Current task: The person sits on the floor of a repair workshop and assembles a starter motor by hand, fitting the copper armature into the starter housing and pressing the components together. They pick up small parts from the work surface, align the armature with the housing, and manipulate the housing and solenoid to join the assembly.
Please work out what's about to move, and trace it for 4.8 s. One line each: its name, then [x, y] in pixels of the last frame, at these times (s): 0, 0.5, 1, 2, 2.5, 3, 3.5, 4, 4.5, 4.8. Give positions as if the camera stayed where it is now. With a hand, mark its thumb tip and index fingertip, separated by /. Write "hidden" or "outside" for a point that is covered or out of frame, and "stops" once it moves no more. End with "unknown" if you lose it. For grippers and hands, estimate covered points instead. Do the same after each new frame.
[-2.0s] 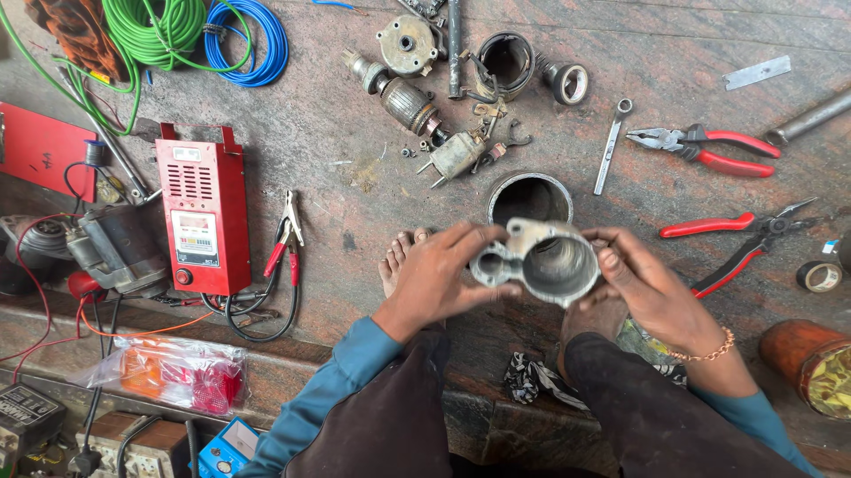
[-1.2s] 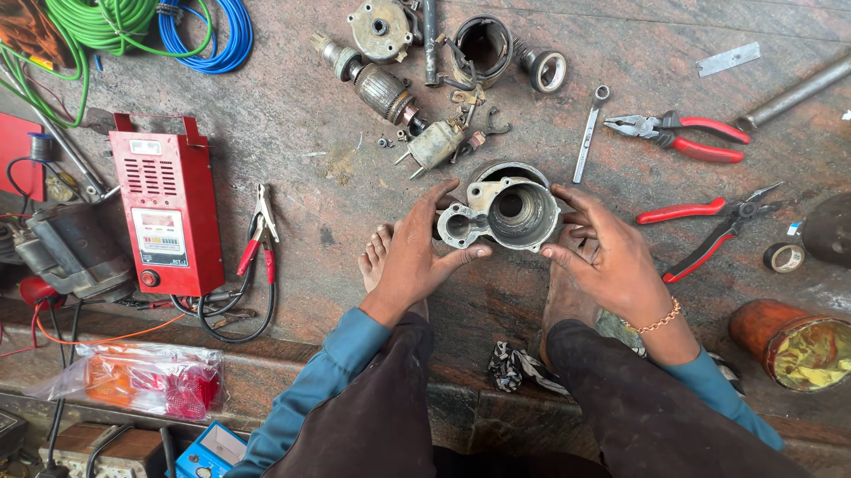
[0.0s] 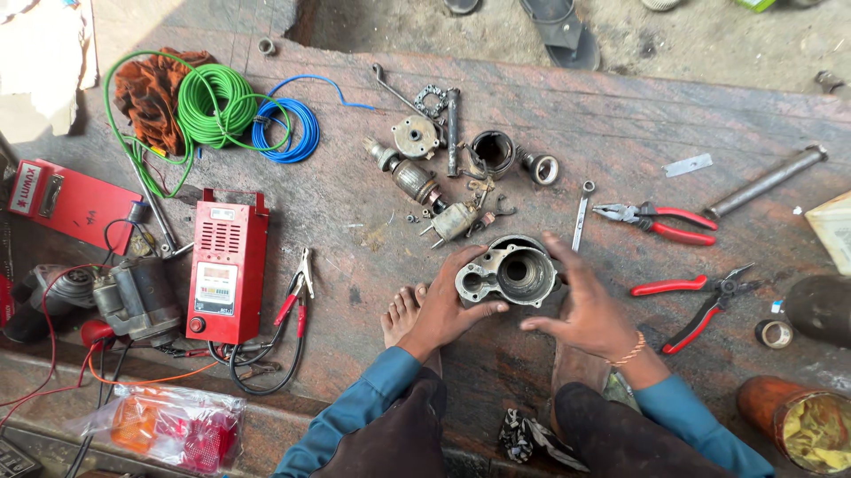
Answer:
copper armature with pinion: [411, 177] [411, 177] [411, 177] [411, 189] [385, 232] [378, 246] [369, 247] [416, 299] [468, 292] [477, 301]
forked shift lever: [496, 211] [496, 211] [496, 211] [496, 211] [496, 211] [496, 211] [492, 216] [578, 265] [528, 330] [522, 335]
left hand: [503, 310]/[481, 247] [502, 292]/[485, 240] [447, 263]/[447, 232] [426, 203]/[394, 190] [380, 215]/[351, 232] [384, 219]/[339, 229] [378, 230]/[340, 221] [424, 294]/[403, 252] [493, 305]/[453, 241] [494, 309]/[457, 247]
right hand: [526, 326]/[553, 244] [515, 312]/[545, 232] [511, 306]/[541, 236] [508, 316]/[537, 243] [511, 319]/[534, 244] [544, 205]/[525, 211] [486, 196]/[477, 210] [569, 275]/[589, 252] [538, 348]/[526, 312] [522, 359]/[518, 313]

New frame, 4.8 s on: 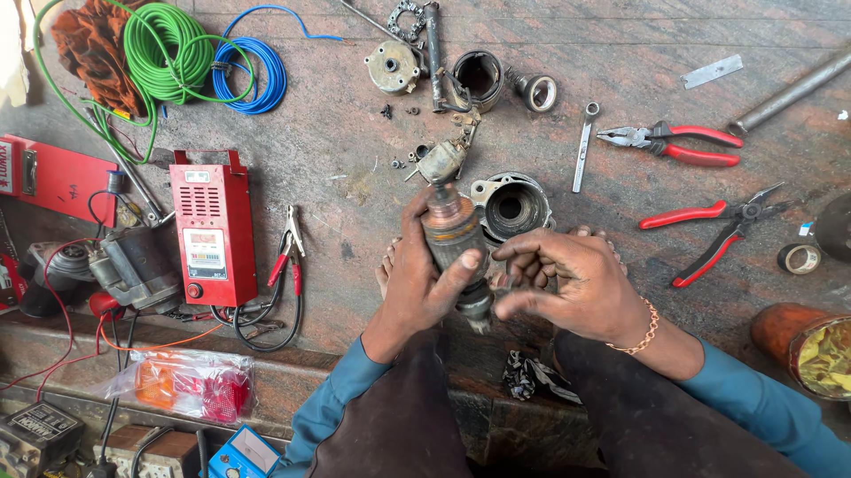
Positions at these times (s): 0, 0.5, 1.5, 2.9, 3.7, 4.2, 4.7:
aluminium starter housing: [509, 208] [502, 211] [510, 220] [548, 208] stops
copper armature with pinion: [457, 247] [416, 247] [422, 257] [528, 237] [507, 228] stops
forked shift lever: [500, 283] [464, 279] [472, 293] [562, 217] [557, 216] [562, 215] [550, 210]
left hand: [475, 255]/[431, 188] [417, 244]/[394, 198] [431, 260]/[405, 209] [527, 262]/[528, 202] [526, 262]/[515, 195] [528, 265]/[522, 200] [531, 264]/[522, 194]
right hand: [506, 307]/[502, 258] [496, 260]/[539, 177] [569, 206]/[548, 187] [579, 224]/[572, 204] [583, 213]/[571, 202] [592, 208]/[579, 197] [574, 215]/[567, 202]

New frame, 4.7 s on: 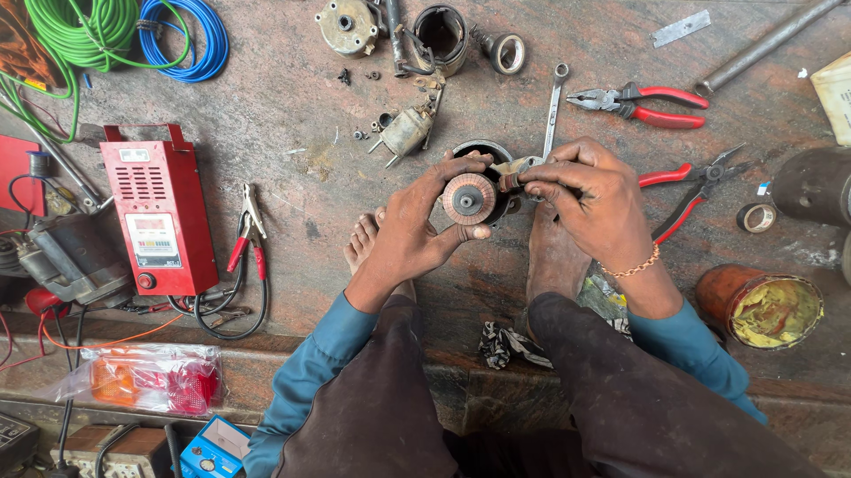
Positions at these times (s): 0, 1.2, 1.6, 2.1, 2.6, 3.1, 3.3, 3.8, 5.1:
copper armature with pinion: [468, 199] [474, 203] [468, 203] [485, 217] [482, 212] [453, 195] [450, 189] [477, 203] [479, 204]
forked shift lever: [512, 182] [514, 184] [517, 181] [524, 186] [522, 182] [531, 184] [521, 185] [515, 189] [524, 185]
left hand: [494, 238]/[483, 166] [496, 238]/[483, 164] [494, 241]/[478, 166] [493, 248]/[493, 179] [495, 243]/[491, 174] [481, 234]/[460, 161] [479, 229]/[457, 156] [499, 239]/[485, 168] [501, 241]/[488, 168]
right hand: [536, 186]/[529, 173] [551, 192]/[514, 166] [534, 194]/[532, 164] [540, 195]/[539, 169] [537, 194]/[536, 168] [551, 193]/[551, 168] [536, 197]/[539, 172] [532, 199]/[529, 176] [549, 194]/[541, 172]

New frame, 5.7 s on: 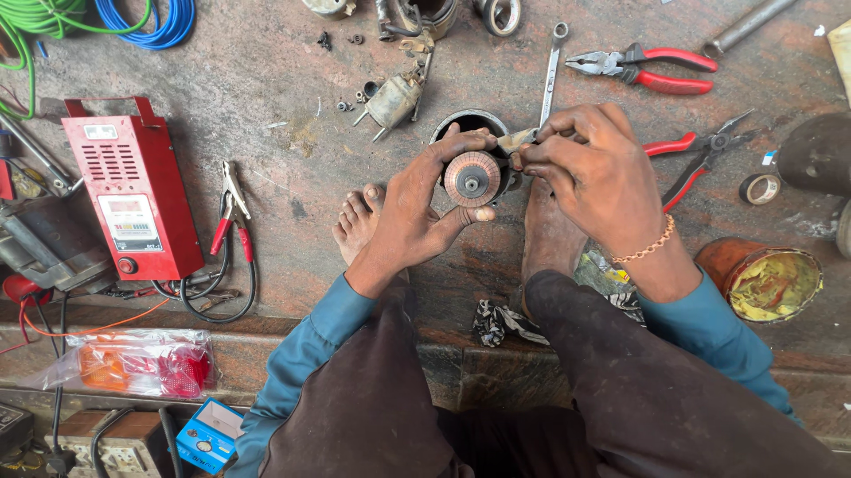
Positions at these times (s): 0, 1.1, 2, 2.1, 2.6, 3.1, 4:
aluminium starter housing: [507, 153] [511, 158] [500, 155] [500, 156] [488, 166] [488, 171] [497, 251]
copper armature with pinion: [472, 179] [482, 176] [478, 178] [481, 179] [483, 178] [459, 126] [498, 183]
forked shift lever: [516, 161] [521, 161] [519, 159] [519, 159] [518, 158] [513, 134] hidden
left hand: [497, 216]/[481, 143] [498, 232]/[480, 130] [485, 223]/[469, 125] [481, 215]/[476, 135] [492, 233]/[467, 127] [490, 209]/[429, 71] [495, 234]/[458, 114]
right hand: [542, 167]/[528, 154] [540, 154]/[520, 124] [531, 151]/[511, 132] [533, 152]/[513, 133] [518, 204]/[515, 121] [557, 113]/[516, 80] [519, 168]/[499, 144]

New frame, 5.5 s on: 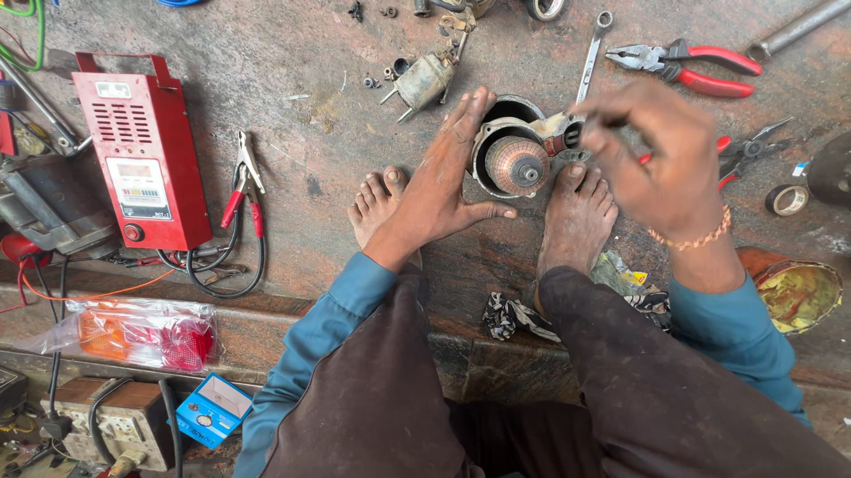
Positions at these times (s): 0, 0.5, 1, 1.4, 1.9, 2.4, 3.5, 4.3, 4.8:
solenoid body with studs: [424, 81] [424, 81] [424, 81] [432, 71] [400, 110] [345, 121] [412, 187] [417, 193] [445, 202]
solenoid plunger with spring: hidden outside outside outside outside outside outside [652, 126] [490, 242]
left hand: [514, 223]/[477, 93] [511, 209]/[485, 75] [403, 184]/[391, 157] [434, 106]/[412, 52] [398, 141]/[385, 89] [357, 153]/[318, 105] [421, 194]/[419, 162] [404, 189]/[427, 174] [442, 203]/[447, 194]
right hand: [567, 143]/[574, 107] [561, 186]/[570, 112] [559, 186]/[559, 128] [559, 181]/[564, 121] [567, 183]/[576, 125] [645, 139]/[617, 130] [599, 39]/[596, 29] [662, 121]/[655, 119] [508, 254]/[493, 240]

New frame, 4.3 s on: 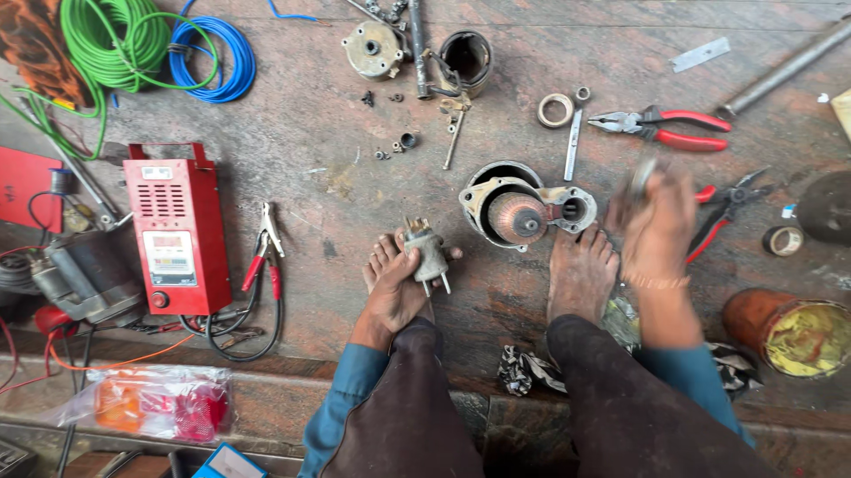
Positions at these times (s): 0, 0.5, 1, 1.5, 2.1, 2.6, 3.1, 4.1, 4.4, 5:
solenoid body with studs: [425, 252] [453, 260] [463, 267] [505, 292] [596, 276] [628, 249] [590, 283] [564, 284] [583, 269] [593, 267]
solenoid plunger with spring: [641, 182] [499, 297] [492, 290] [532, 331] [544, 294] [554, 259] [522, 280] [513, 287] [529, 276] [528, 266]
left hand: [413, 249]/[434, 234] [449, 260]/[455, 251] [468, 279]/[468, 261] [505, 347]/[510, 263] [577, 326]/[586, 204] [544, 292]/[524, 250] [538, 298]/[524, 274] [514, 307]/[502, 285] [525, 296]/[504, 273] [524, 281]/[521, 279]
right hand: [648, 177]/[642, 175] [517, 308]/[502, 294] [501, 298]/[501, 283] [532, 331]/[538, 290] [628, 312]/[592, 193] [723, 247]/[635, 204] [659, 291]/[584, 244] [587, 290]/[570, 249] [603, 277]/[591, 235] [605, 285]/[603, 235]

